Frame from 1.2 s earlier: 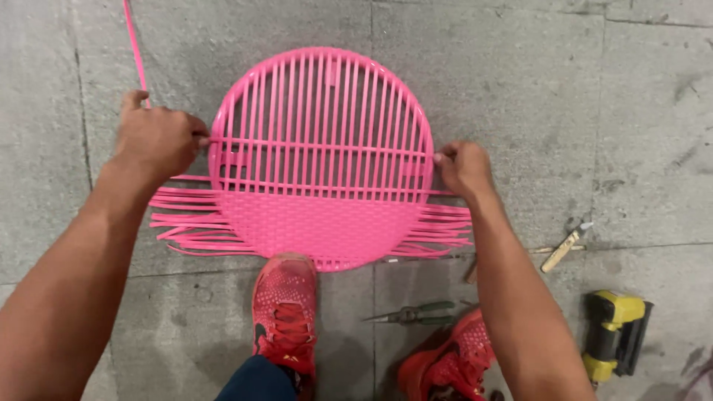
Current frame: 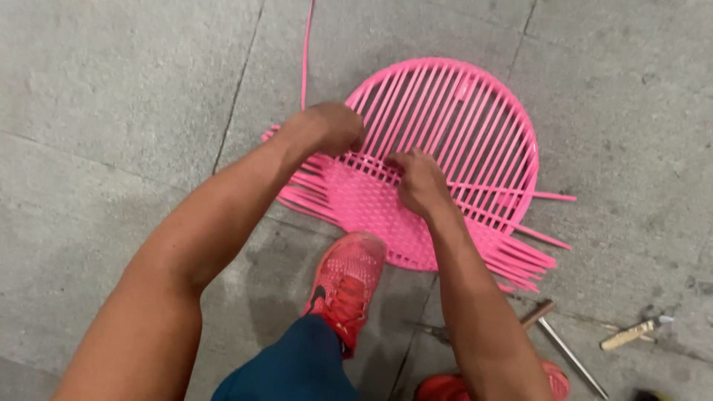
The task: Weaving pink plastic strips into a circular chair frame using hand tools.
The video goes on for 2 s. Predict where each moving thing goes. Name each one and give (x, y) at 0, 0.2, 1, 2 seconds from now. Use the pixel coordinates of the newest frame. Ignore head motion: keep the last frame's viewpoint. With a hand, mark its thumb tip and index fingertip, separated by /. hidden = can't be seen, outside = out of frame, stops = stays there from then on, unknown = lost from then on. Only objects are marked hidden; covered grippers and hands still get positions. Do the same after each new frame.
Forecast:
long pink plastic strip: (372, 160) (371, 166) (418, 187) (399, 179)
left hand: (342, 147)/(355, 152) (339, 147)/(356, 155) (390, 179)/(413, 181) (442, 208)/(472, 202)
right hand: (409, 174)/(388, 159) (412, 178)/(385, 165) (467, 199)/(441, 186) (521, 216)/(499, 200)

